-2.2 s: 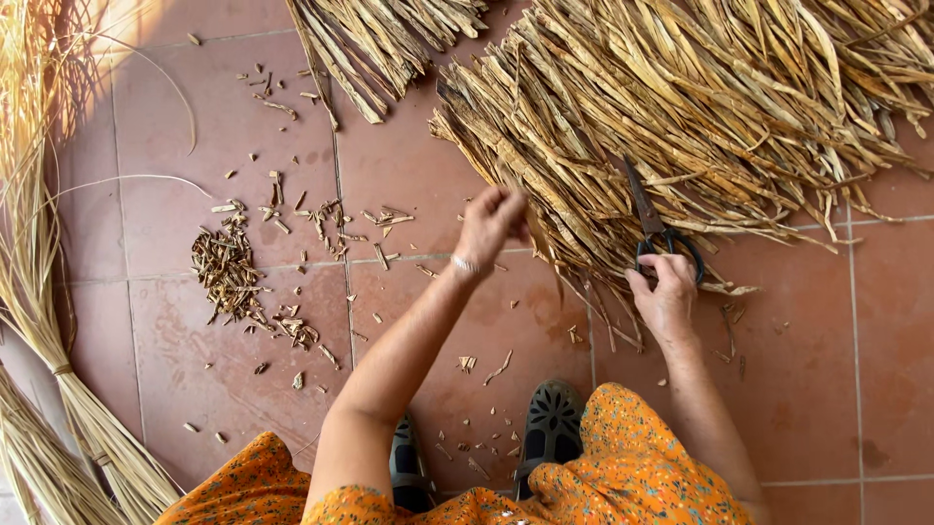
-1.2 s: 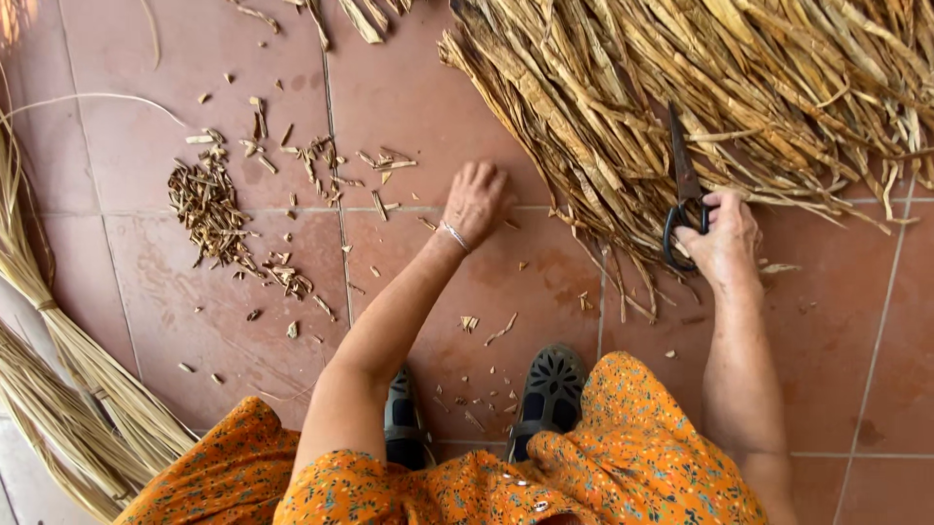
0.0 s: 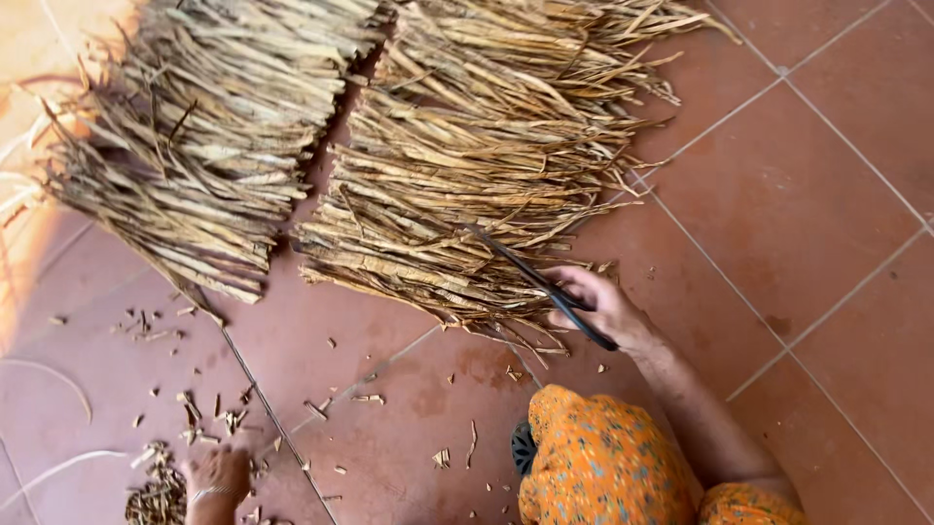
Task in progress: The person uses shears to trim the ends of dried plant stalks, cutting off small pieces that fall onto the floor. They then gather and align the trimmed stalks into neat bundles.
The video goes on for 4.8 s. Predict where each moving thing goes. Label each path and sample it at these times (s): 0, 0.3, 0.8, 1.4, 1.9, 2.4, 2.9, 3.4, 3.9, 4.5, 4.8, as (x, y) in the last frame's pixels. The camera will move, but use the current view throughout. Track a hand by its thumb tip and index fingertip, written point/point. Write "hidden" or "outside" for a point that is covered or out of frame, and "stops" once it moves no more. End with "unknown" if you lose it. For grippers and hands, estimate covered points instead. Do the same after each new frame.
black-handled shears: (547, 289) (423, 352) (456, 451) (313, 442) (299, 400) (292, 370) (321, 374) (342, 363) (321, 380) (323, 389) (329, 398)
left hand: (243, 460)/(248, 449) (214, 413)/(210, 410) (180, 386)/(181, 379) (175, 349)/(176, 353) (160, 464)/(155, 449) outside outside outside outside outside outside
right hand: (550, 316)/(540, 277) (455, 379)/(435, 334) (456, 433)/(450, 425) (340, 455)/(330, 413) (312, 393)/(298, 405) (289, 363)/(301, 390) (307, 374)/(335, 387) (322, 368)/(351, 375) (307, 384)/(336, 389) (313, 400)/(342, 397) (318, 414)/(352, 405)

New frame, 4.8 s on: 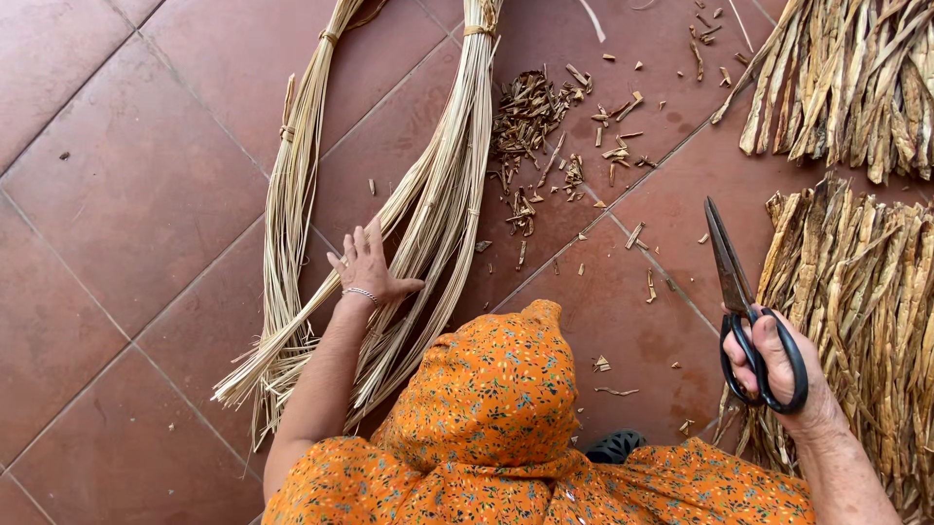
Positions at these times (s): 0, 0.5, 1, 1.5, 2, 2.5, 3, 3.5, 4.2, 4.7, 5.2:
black-handled shears: (741, 303) (737, 311) (751, 322) (746, 322) (746, 327) (710, 279) (697, 270) stops
thick bundle of pale strips: (450, 168) (458, 156) (435, 180) (446, 201) (427, 185) (452, 205) (563, 215) (581, 203) (553, 127) (504, 146) (514, 148)
tan binding strip: (480, 31) hidden hidden hidden hidden hidden hidden outside outside outside hidden
left hand: (420, 284)/(371, 212) (423, 217)/(422, 201) (418, 175)/(417, 174) (414, 252)/(389, 229) (384, 274)/(372, 265) (355, 283)/(337, 275) (437, 233)/(420, 225) (574, 301)/(546, 288) (334, 244)/(265, 206) (341, 222)/(277, 175) (320, 238)/(310, 237)
right hand: (767, 319)/(730, 324) (763, 326)/(735, 341) (777, 338)/(746, 336) (773, 333)/(741, 342) (757, 341)/(745, 346) (705, 306)/(729, 279) (688, 278)/(707, 257) (614, 260)/(586, 235) (556, 273)/(559, 268) (496, 273)/(507, 259) (504, 271)/(518, 258)

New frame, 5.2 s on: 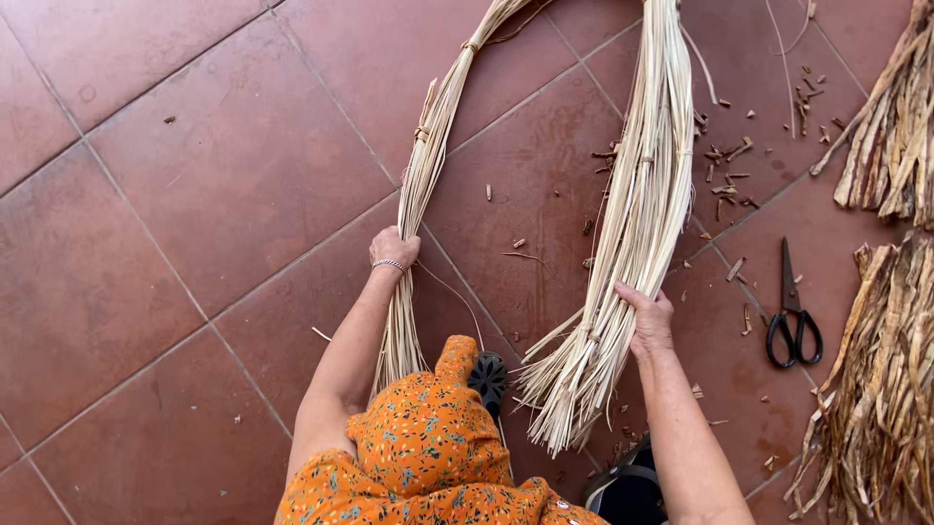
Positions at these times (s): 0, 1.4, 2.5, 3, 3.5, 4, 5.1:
thick bundle of pale strips: (652, 168) (737, 217) (666, 194) (664, 157) (686, 194) (694, 187) (694, 187)
thin bundle of pale strips: (428, 140) outside (550, 270) (652, 298) (880, 45) (536, 268) (636, 262)
tan binding strip: (470, 47) outside hidden hidden outside (537, 149) (547, 177)
left hand: (412, 236)/(400, 234) (343, 176)/(324, 161) (284, 198)/(255, 188) (306, 193)/(267, 185) (351, 244)/(318, 225) (384, 363)/(375, 335) (561, 191)/(555, 191)
right hand: (621, 285)/(629, 275) (692, 297)/(759, 298) (613, 287)/(664, 262) (616, 289)/(671, 256) (642, 286)/(707, 261) (548, 174)/(535, 163) (545, 208)/(561, 184)

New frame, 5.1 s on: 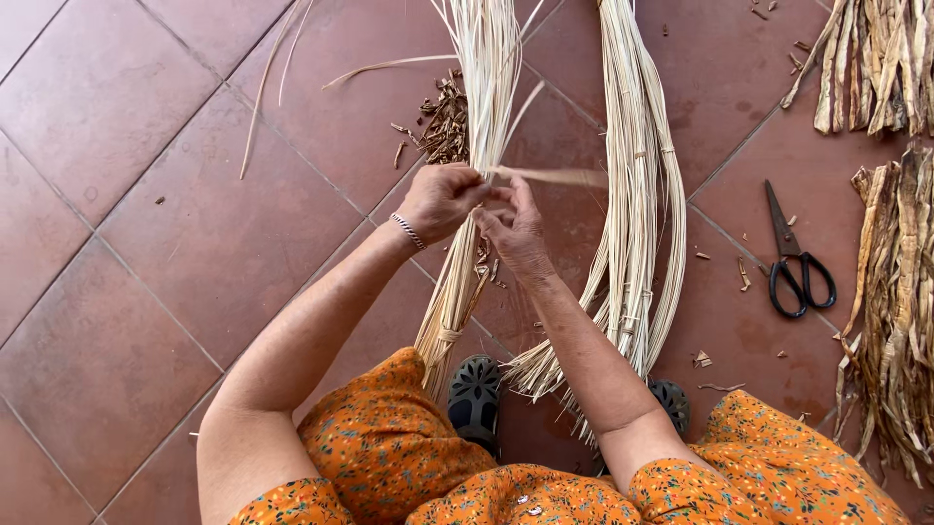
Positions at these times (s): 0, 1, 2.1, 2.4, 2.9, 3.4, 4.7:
thin bundle of pale strips: (461, 262) (435, 293) (419, 302) (400, 310) (420, 299) (397, 311) hidden
tan binding strip: (489, 178) (485, 179) (475, 211) (639, 117) (666, 89) stops
left hand: (487, 191)/(483, 192) (473, 233)/(472, 239) (468, 246)/(462, 250) (445, 246)/(445, 251) (449, 230)/(441, 217) (410, 373)/(383, 324) unknown
right hand: (478, 211)/(494, 183) (488, 197)/(506, 174) (492, 205)/(490, 214) (673, 112)/(666, 121) (442, 255)/(440, 226) (410, 248)/(399, 228) (487, 190)/(481, 191)

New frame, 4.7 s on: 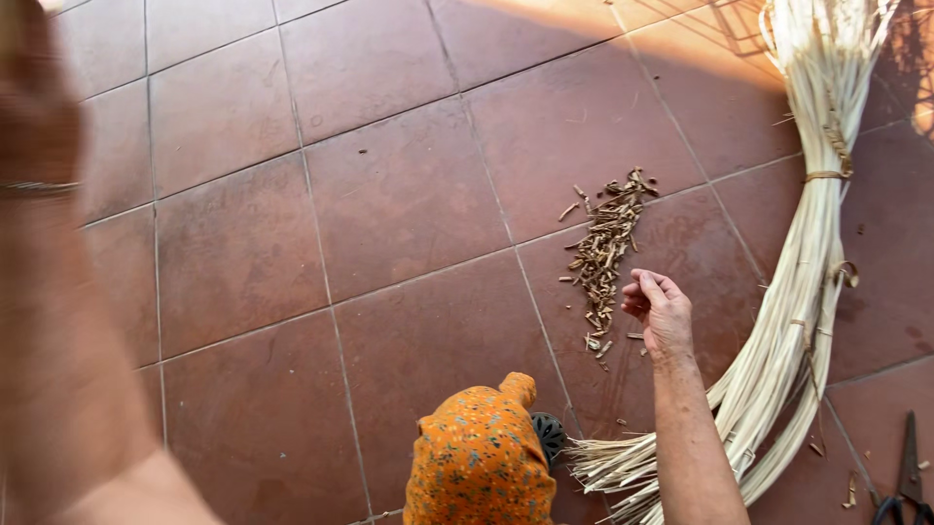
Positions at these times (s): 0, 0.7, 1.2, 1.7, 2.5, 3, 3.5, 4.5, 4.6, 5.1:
thick bundle of pale strips: (800, 314) (800, 314) (800, 314) (800, 314) (800, 314) (800, 314) (781, 339) (825, 331) stops
thin bundle of pale strips: hidden (442, 229) (446, 230) (438, 226) (462, 222) (448, 205) (455, 202) stops
thin bundle of pale strips: hidden hidden (334, 246) (415, 176) stops
tan binding strip: (846, 274) (846, 274) (846, 274) (846, 274) (846, 274) (846, 274) (846, 274) (846, 274) (846, 274) (870, 279)
right hand: (646, 279)/(639, 277) (587, 324)/(582, 326) (561, 328)/(557, 330) (555, 333)/(552, 334) (566, 332)/(563, 332) (710, 330)/(717, 329) (745, 372)/(772, 390) (795, 348)/(806, 339) (808, 349)/(819, 341) (859, 344)/(892, 327)

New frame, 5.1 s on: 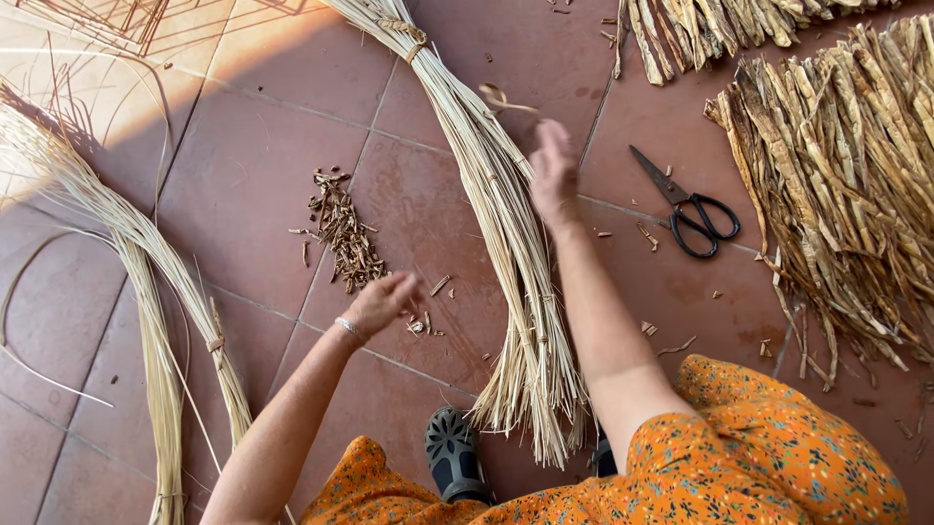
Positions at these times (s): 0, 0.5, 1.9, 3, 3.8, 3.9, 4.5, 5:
thick bundle of pale strips: (498, 182) (498, 182) (309, 160) (30, 348) (380, 303) (379, 316) (372, 330) (371, 353)
tan binding strip: (504, 102) (326, 195) hidden hidden hidden hidden hidden hidden
tan binding strip: (416, 50) (416, 50) hidden hidden (381, 242) (384, 250) (381, 262) (381, 319)
left hand: (413, 278)/(422, 278) (338, 246)/(347, 252) (335, 261)/(293, 202) (59, 337)/(54, 314) (354, 460)/(348, 426) (352, 383)/(341, 366) (345, 265)/(342, 262) (371, 307)/(359, 310)
right hand: (534, 156)/(536, 127) (440, 226)/(449, 196) (313, 196)/(325, 164) (216, 522)/(195, 463) (367, 274)/(365, 265) (365, 286)/(369, 276) (380, 276)/(364, 296) (370, 299)/(359, 289)

